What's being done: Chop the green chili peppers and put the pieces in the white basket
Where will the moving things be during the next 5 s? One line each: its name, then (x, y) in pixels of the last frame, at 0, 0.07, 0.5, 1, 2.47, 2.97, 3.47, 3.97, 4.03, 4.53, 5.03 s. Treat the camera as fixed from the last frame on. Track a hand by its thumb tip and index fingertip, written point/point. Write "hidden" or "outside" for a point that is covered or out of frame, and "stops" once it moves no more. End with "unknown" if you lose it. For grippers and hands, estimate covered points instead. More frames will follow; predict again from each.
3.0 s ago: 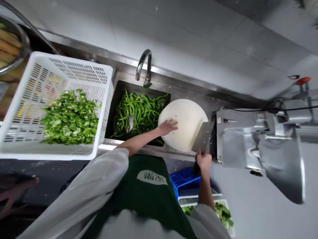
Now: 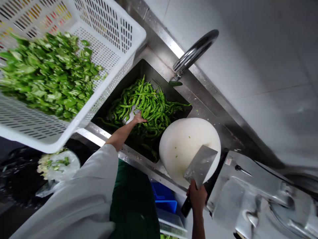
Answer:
steel cleaver with black handle: (201, 165) (200, 165) (197, 162) (201, 163) (205, 164) (212, 173) (213, 171) stops
bunch of long green chili peppers: hidden hidden (139, 107) (152, 101) hidden (200, 144) (209, 154) (199, 146) (198, 145) (213, 158) (211, 160)
right hand: (191, 179)/(191, 187) (191, 178)/(191, 186) (190, 177)/(189, 177) (193, 177)/(189, 179) (202, 182)/(197, 182) (208, 186)/(204, 185) stops

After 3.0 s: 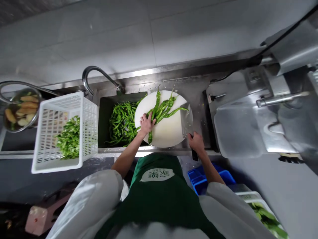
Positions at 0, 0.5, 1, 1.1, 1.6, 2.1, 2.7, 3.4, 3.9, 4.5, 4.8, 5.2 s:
bunch of long green chili peppers: (160, 111) (162, 112) (162, 113) (161, 113) (165, 113) (166, 115) (166, 115) (166, 115) (170, 115) (169, 119) stops
long green chili pepper: hidden hidden hidden hidden hidden hidden hidden hidden (165, 103) (162, 104) (147, 100) (167, 121)
left hand: (155, 119)/(151, 112) (156, 130)/(156, 124) (155, 126)/(154, 119) (155, 125)/(154, 119) (155, 130)/(156, 129) (152, 134)/(153, 122) (136, 121)/(140, 120) (173, 130)/(174, 124) (172, 127)/(171, 121) (166, 115)/(167, 112) (158, 102)/(153, 103) (160, 127)/(158, 129)

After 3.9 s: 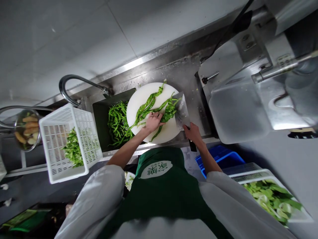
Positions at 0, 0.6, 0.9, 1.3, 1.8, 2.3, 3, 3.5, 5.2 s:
long green chili pepper: (153, 99) (150, 100) (130, 102) (157, 119) hidden hidden hidden hidden hidden
long green chili pepper: hidden hidden (157, 100) (157, 100) (157, 97) (116, 98) (120, 107) (130, 96) hidden
left hand: (165, 123)/(163, 116) (156, 111)/(157, 107) (142, 101)/(137, 102) (150, 126)/(150, 128) (159, 98)/(158, 96) (123, 99)/(114, 95) (122, 101)/(127, 104) (137, 89)/(143, 88) (138, 119)/(137, 114)

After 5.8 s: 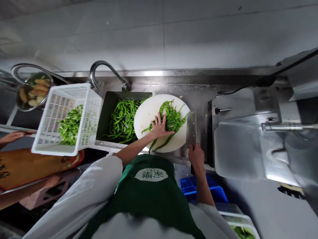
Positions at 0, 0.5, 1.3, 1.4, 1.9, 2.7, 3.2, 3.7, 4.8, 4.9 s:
steel cleaver with black handle: (191, 129) (189, 130) (191, 132) (191, 135) (185, 132) (181, 128) (179, 126) (179, 125) (175, 118) (175, 118)
bunch of long green chili peppers: (169, 119) (166, 119) (162, 117) (161, 117) (158, 117) (156, 118) (155, 117) (155, 117) (155, 120) (155, 121)
left hand: (173, 130)/(164, 114) (165, 128)/(164, 115) (175, 129)/(174, 120) (170, 131)/(171, 122) (170, 128)/(170, 123) (171, 129)/(171, 124) (170, 129)/(171, 125) (169, 132)/(170, 129) (165, 120)/(166, 116) (165, 121)/(166, 117)
right hand: (191, 145)/(192, 147) (192, 147)/(193, 148) (195, 149)/(196, 151) (197, 152)/(198, 154) (195, 153)/(197, 156) (190, 146)/(193, 147) (187, 141)/(191, 143) (186, 139)/(188, 140) (186, 132)/(190, 132) (186, 130)/(188, 131)

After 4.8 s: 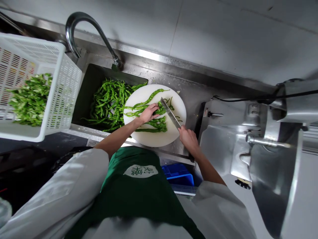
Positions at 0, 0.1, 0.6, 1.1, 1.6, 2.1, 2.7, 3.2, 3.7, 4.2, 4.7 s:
steel cleaver with black handle: (170, 114) (170, 114) (170, 109) (165, 102) (165, 102) (190, 120) (193, 148) (186, 154) (186, 156) (186, 158) (187, 154)
bunch of long green chili peppers: (149, 113) (148, 113) (150, 114) (151, 119) stops
handful of green pepper stems: (170, 106) (170, 106) (173, 102) (173, 103) (173, 103) (173, 103) (177, 116) (184, 107) (190, 100) (196, 111) (183, 112)
left hand: (160, 115)/(160, 110) (159, 115)/(160, 111) (154, 103)/(155, 100) (149, 105)/(153, 104) (148, 107)/(152, 104) (164, 93)/(164, 88) (175, 118)/(181, 114) unknown
right hand: (180, 130)/(182, 130) (179, 129)/(181, 129) (176, 124)/(177, 125) (171, 117)/(172, 119) (170, 119)/(168, 118) (188, 139)/(188, 140) (187, 164)/(187, 164) (182, 171)/(181, 171) (181, 171)/(180, 171) (182, 174)/(180, 173) (182, 170)/(180, 171)

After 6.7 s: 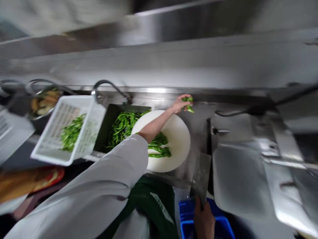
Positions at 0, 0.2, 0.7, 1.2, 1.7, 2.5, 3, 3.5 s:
steel cleaver with black handle: (201, 176) (193, 156) (180, 145) (173, 145) (173, 143) (181, 147) (184, 153) (183, 149)
bunch of long green chili peppers: (158, 145) (158, 145) (158, 145) (158, 145) (153, 139) (153, 137) (153, 140) (153, 137)
handful of green pepper stems: (188, 104) (156, 113) hidden hidden hidden hidden hidden hidden
left hand: (192, 103)/(191, 98) (158, 112)/(158, 106) unknown
right hand: (198, 198)/(196, 203) (192, 176)/(194, 181) (183, 161)/(184, 165) (176, 161)/(181, 161) (177, 161)/(180, 160) (184, 165)/(184, 168) (184, 166)/(184, 171) (181, 164)/(180, 168)

